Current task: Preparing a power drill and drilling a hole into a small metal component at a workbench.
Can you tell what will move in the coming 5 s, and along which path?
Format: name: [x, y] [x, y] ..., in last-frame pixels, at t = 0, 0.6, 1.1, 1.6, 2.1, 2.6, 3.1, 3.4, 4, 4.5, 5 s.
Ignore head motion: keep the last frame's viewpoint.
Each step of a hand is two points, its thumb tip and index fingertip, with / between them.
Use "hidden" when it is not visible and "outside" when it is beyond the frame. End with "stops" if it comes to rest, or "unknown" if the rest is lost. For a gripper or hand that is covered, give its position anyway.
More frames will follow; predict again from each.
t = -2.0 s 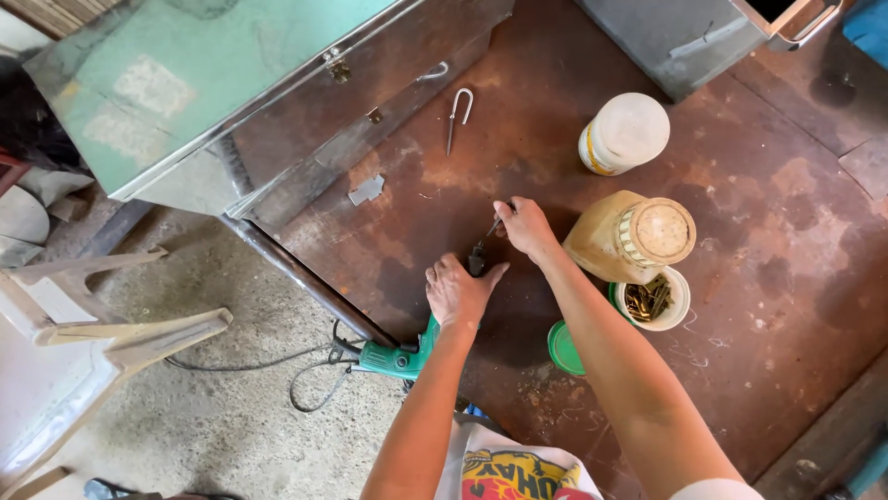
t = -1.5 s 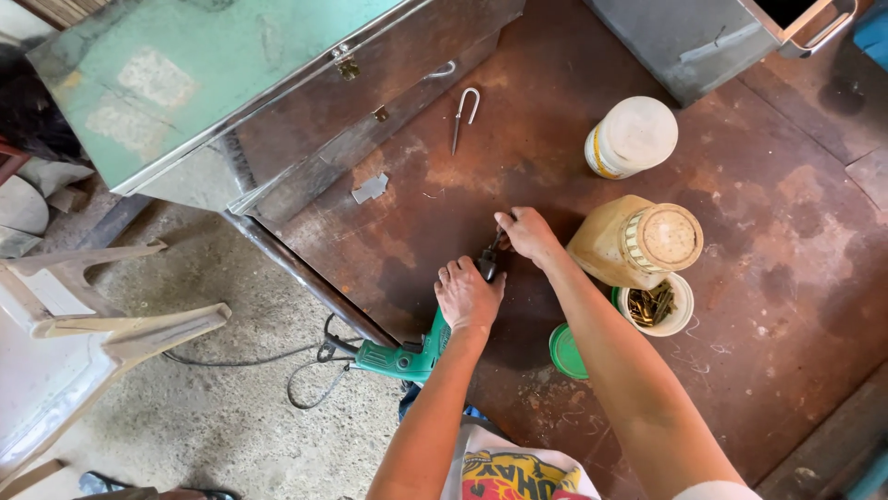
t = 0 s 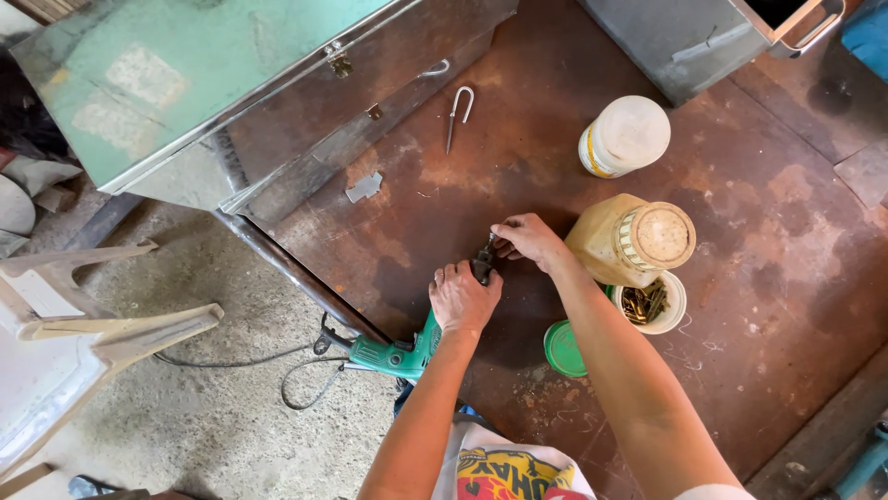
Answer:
green power drill: [430, 333] [429, 331] [428, 333] [455, 367] outside outside outside outside outside outside outside
drill bit: [493, 239] [494, 237] [493, 237] [447, 238] [415, 285] [471, 382] [371, 415] [357, 445] outside outside outside
T-shaped chuck key: hidden hidden hidden [625, 363] [625, 363] [625, 363] [625, 363] [625, 363] [620, 363] outside [575, 483]
left hand: [496, 276]/[468, 272] [494, 272]/[468, 275] [502, 277]/[465, 274] [472, 282]/[458, 298] [472, 461]/[482, 424] outside outside outside outside outside outside
right hand: [493, 228]/[496, 236] [496, 228]/[496, 236] [504, 224]/[504, 233] [497, 414]/[495, 368] outside outside outside outside [629, 399]/[639, 398] outside outside

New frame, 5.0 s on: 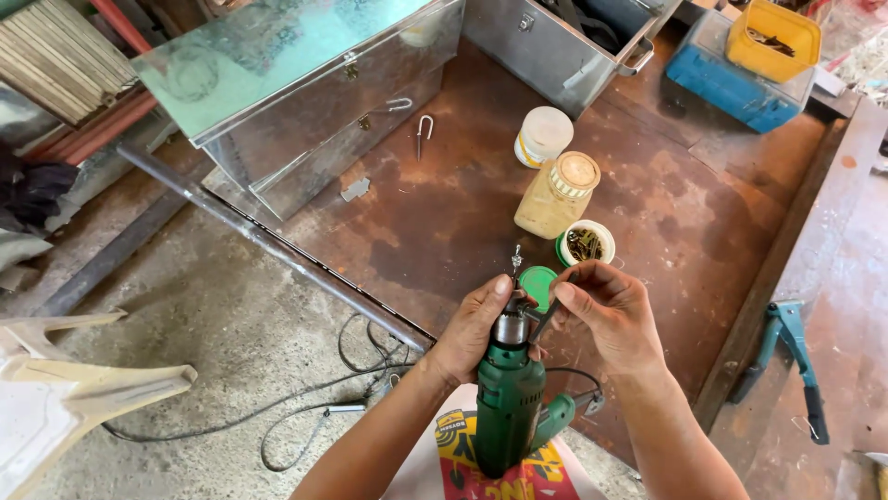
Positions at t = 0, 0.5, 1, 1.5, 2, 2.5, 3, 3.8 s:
green power drill: [508, 396] [500, 406] [505, 412] [506, 415] [512, 415] [516, 413] [523, 391] [506, 406]
drill bit: [516, 262] [492, 271] [502, 278] [492, 276] [509, 274] [510, 278] [539, 262] [551, 268]
T-shaped chuck key: [541, 319] [487, 326] [493, 328] [482, 334] [500, 332] [527, 335] [541, 308] [522, 337]
left hand: [506, 283]/[527, 303] [488, 294]/[518, 321] [498, 301]/[522, 328] [491, 312]/[513, 314] [508, 316]/[525, 321] [522, 320]/[524, 330] [527, 278]/[543, 321] [528, 274]/[543, 335]
right hand: [561, 288]/[561, 288] [502, 342]/[519, 299] [500, 344]/[554, 326] [508, 348]/[541, 332] [513, 348]/[545, 320] [529, 338]/[556, 343] [561, 315]/[548, 326] [499, 355]/[547, 360]

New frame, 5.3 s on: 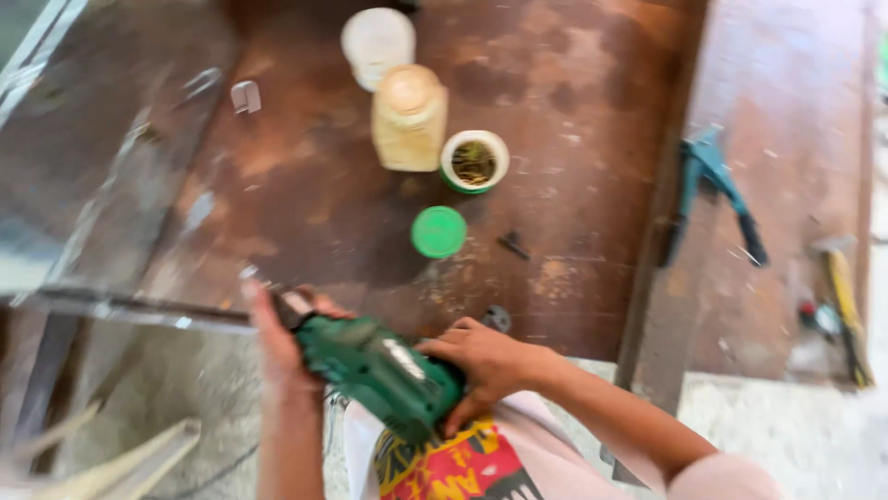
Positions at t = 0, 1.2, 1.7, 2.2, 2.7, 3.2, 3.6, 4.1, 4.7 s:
green power drill: [377, 372] [392, 414] [330, 302] [349, 260] [344, 238] [352, 285] [352, 285] [356, 260] [391, 283]
drill bit: [255, 276] [322, 274] [292, 201] [331, 196] [339, 203] [338, 183] [338, 183] [342, 184] [262, 149]
yellow and black pliers: outside outside outside outside outside outside [222, 186] [156, 295] [193, 293]
left hand: [252, 287]/[305, 293] [354, 312]/[363, 319] [323, 241]/[321, 255] [344, 231]/[323, 227] [350, 236]/[321, 227] [304, 114]/[234, 100] [273, 225]/[258, 205] [228, 338]/[208, 285] [229, 339]/[242, 319]
right hand: [457, 425]/[417, 348] outside/[430, 391] [367, 347]/[367, 299] outside outside outside [327, 221]/[337, 197] [387, 314]/[387, 259] [422, 335]/[418, 283]

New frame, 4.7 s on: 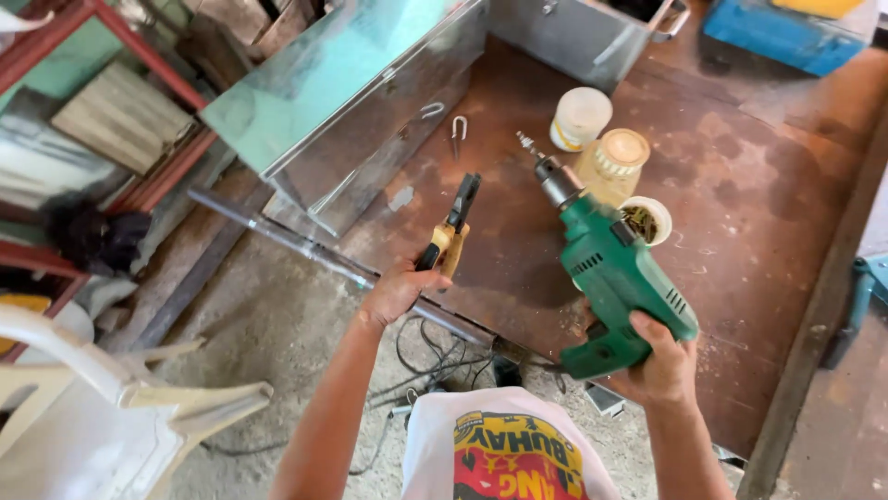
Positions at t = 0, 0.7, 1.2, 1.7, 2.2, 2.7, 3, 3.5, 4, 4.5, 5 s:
green power drill: [620, 275] [640, 306] [645, 308] [640, 320] [637, 321] [637, 323] [632, 323] [661, 319] [663, 312] [668, 314] [669, 321]
drill bit: [529, 144] [528, 178] [533, 189] [533, 202] [527, 206] [523, 216] [523, 221] [555, 205] [544, 199] [544, 198] [540, 208]
yellow and black pliers: [452, 229] [487, 224] [493, 222] [499, 233] [493, 236] [489, 246] [489, 248] [499, 249] [521, 237] [520, 239] [516, 245]
left hand: [441, 280]/[449, 270] [464, 278]/[486, 219] [469, 272]/[486, 218] [477, 273]/[492, 229] [472, 275]/[484, 235] [471, 288]/[479, 246] [472, 287]/[475, 248] [487, 293]/[494, 254] [499, 285]/[516, 234] [501, 278]/[519, 226] [502, 287]/[510, 236]
right hand: [641, 325]/[634, 286] [676, 350]/[661, 310] [678, 352]/[661, 310] [677, 356]/[662, 323] [671, 355]/[655, 317] [666, 354]/[655, 321] [666, 354]/[656, 327] [692, 358]/[682, 329] [695, 348]/[684, 320] [707, 346]/[690, 317] [706, 352]/[682, 325]

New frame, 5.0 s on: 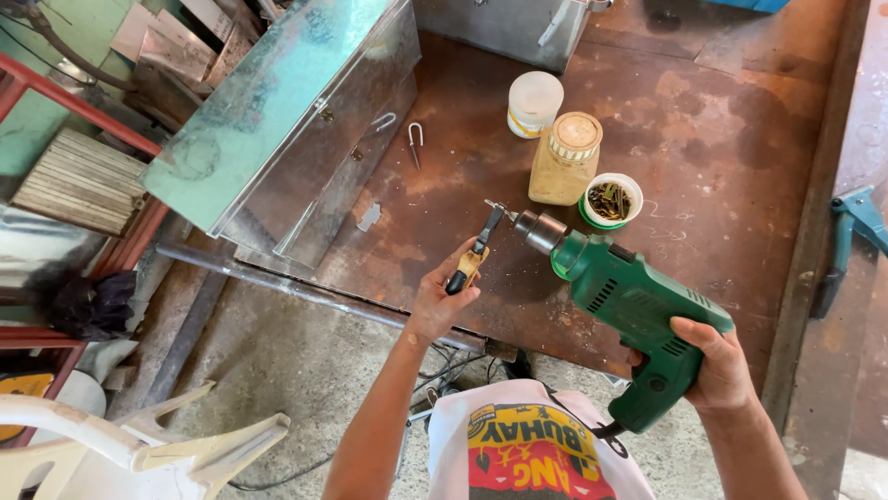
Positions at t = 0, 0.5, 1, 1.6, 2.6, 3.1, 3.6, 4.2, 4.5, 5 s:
green power drill: [640, 303] [641, 310] [644, 317] [642, 318] [613, 302] [609, 300] [610, 302] [614, 306] [615, 305] [615, 290]
drill bit: [499, 208] [504, 218] [508, 228] [507, 232] [493, 232] [486, 233] [488, 236] [491, 240] [495, 236] [496, 213]
yellow and black pliers: [475, 254] [476, 262] [475, 268] [475, 273] [460, 273] [459, 271] [463, 274] [466, 276] [467, 275] [462, 259]
left hand: [474, 295]/[473, 244] [477, 298]/[471, 250] [474, 302]/[469, 257] [479, 310]/[470, 263] [457, 316]/[463, 287] [460, 314]/[460, 271] [463, 315]/[465, 269] [464, 316]/[466, 266] [471, 315]/[467, 270] [466, 297]/[463, 265]
right hand: [681, 329]/[655, 304] [679, 336]/[662, 306] [682, 339]/[664, 310] [682, 339]/[659, 313] [650, 327]/[642, 307] [646, 322]/[636, 306] [645, 324]/[634, 304] [650, 327]/[639, 306] [650, 329]/[641, 309] [652, 315]/[642, 295]

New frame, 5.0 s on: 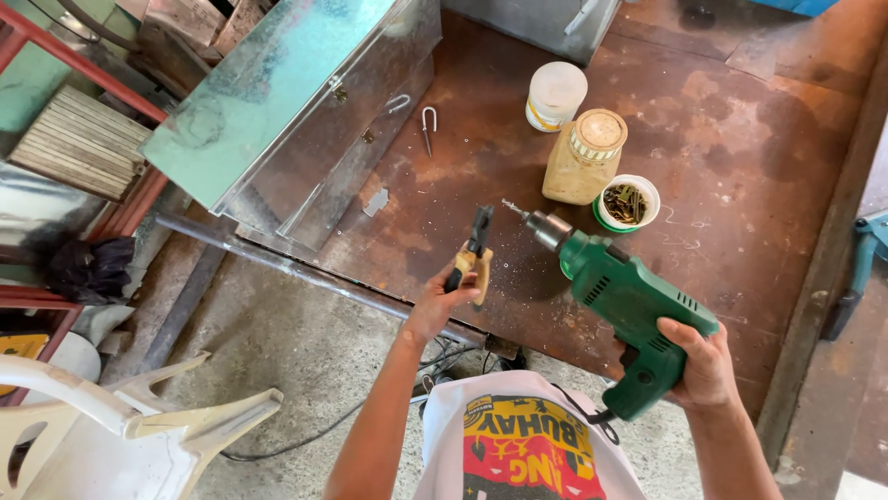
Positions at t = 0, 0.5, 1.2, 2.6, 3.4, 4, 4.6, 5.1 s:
green power drill: [631, 299] [630, 292] [639, 295] [680, 294] [482, 335] [393, 443] [324, 453] [344, 462]
drill bit: [513, 208] [503, 200] [506, 202] [587, 172] [384, 236] [284, 269] [71, 346] [77, 359]
T-shaped chuck key: [659, 287] [659, 287] [659, 287] [659, 287] [659, 287] [661, 302] [639, 299] [577, 313]
yellow and black pliers: [475, 254] [482, 249] [481, 247] [465, 238] [470, 260] stops
left hand: [475, 292]/[474, 259] [484, 289]/[480, 242] [488, 281]/[478, 236] [470, 264]/[455, 231] [403, 260]/[464, 278] [250, 342]/[351, 375] [97, 455]/[212, 431] [113, 475]/[241, 451]
right hand: [669, 329]/[659, 306] [668, 323]/[655, 297] [678, 328]/[663, 296] [719, 310]/[692, 305] [497, 417]/[518, 336] [659, 310]/[668, 290] [636, 301]/[645, 300] [600, 308]/[594, 299]

